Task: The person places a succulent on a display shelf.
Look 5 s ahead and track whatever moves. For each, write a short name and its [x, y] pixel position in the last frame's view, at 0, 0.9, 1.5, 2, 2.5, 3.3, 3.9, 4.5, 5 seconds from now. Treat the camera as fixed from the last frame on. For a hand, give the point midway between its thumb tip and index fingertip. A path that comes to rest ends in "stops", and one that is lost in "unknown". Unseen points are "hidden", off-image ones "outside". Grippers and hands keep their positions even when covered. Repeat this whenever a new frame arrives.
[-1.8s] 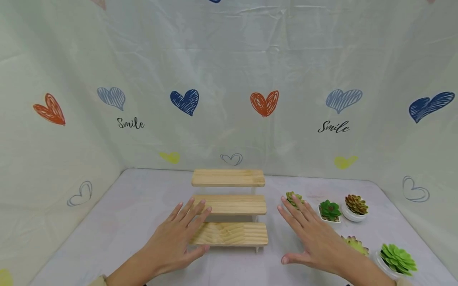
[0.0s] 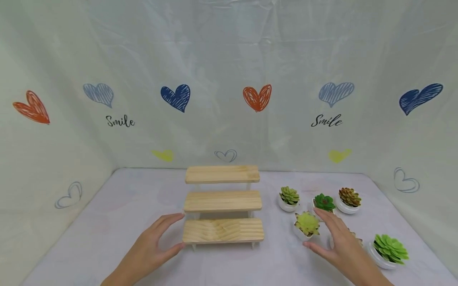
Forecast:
pale yellow-green succulent in square white pot: [306, 226] [306, 226] [306, 225] [306, 225] [305, 224] [298, 216] [277, 216] [243, 223] [227, 223]
right hand: [307, 229] [310, 229] [309, 228] [309, 227] [311, 226] [301, 216] [279, 217] [245, 224] [228, 224]

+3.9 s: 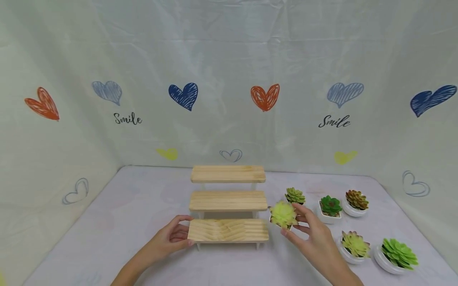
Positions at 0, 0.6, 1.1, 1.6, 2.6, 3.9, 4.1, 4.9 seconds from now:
pale yellow-green succulent in square white pot: [283, 217] [249, 223] [233, 223] [218, 222] [212, 222] stops
right hand: [285, 218] [251, 224] [233, 224] [219, 222] [213, 223] [261, 198] [279, 189] [299, 191]

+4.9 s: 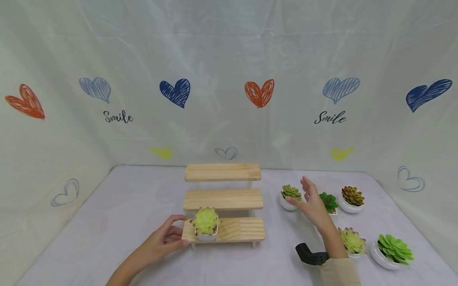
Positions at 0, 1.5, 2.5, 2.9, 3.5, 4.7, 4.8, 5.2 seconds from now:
olive-green succulent in round white pot: [290, 197] [283, 201] [284, 201] [286, 194] [276, 192] [237, 221] stops
right hand: [295, 188] [285, 205] [285, 204] [286, 198] [276, 196] [235, 229] stops

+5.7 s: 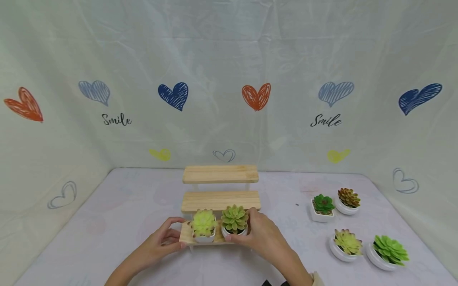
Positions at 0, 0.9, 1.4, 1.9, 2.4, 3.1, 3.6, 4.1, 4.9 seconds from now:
bright green succulent in round white pot: [388, 252] [388, 252] [388, 252] [388, 252] [388, 252] [389, 253] [391, 251] [386, 234] [311, 200]
right hand: [233, 235] [274, 217] [331, 221] [388, 230] [395, 246] [395, 263] [397, 262] [391, 242] [311, 205]

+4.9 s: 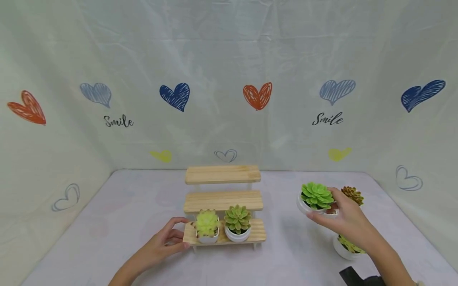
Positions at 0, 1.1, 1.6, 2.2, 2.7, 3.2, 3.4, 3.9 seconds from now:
bright green succulent in round white pot: [315, 199] [234, 186] [219, 191] [216, 192] [210, 192] stops
right hand: [313, 204] [231, 191] [217, 195] [215, 199] [209, 199] [209, 196] [214, 194] [237, 199]

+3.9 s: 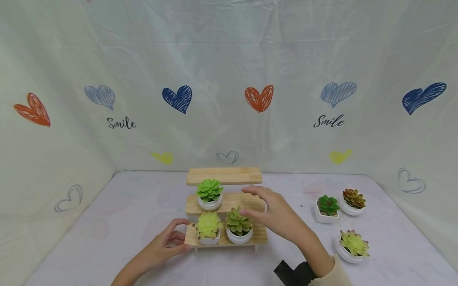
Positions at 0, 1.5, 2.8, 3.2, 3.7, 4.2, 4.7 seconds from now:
pink-tipped yellow-green succulent in round white pot: [352, 246] [352, 246] [352, 246] [352, 247] [346, 242] [329, 226] [303, 206]
right hand: [238, 201] [351, 223] [352, 247] [352, 246] [346, 241] [331, 226] [302, 207]

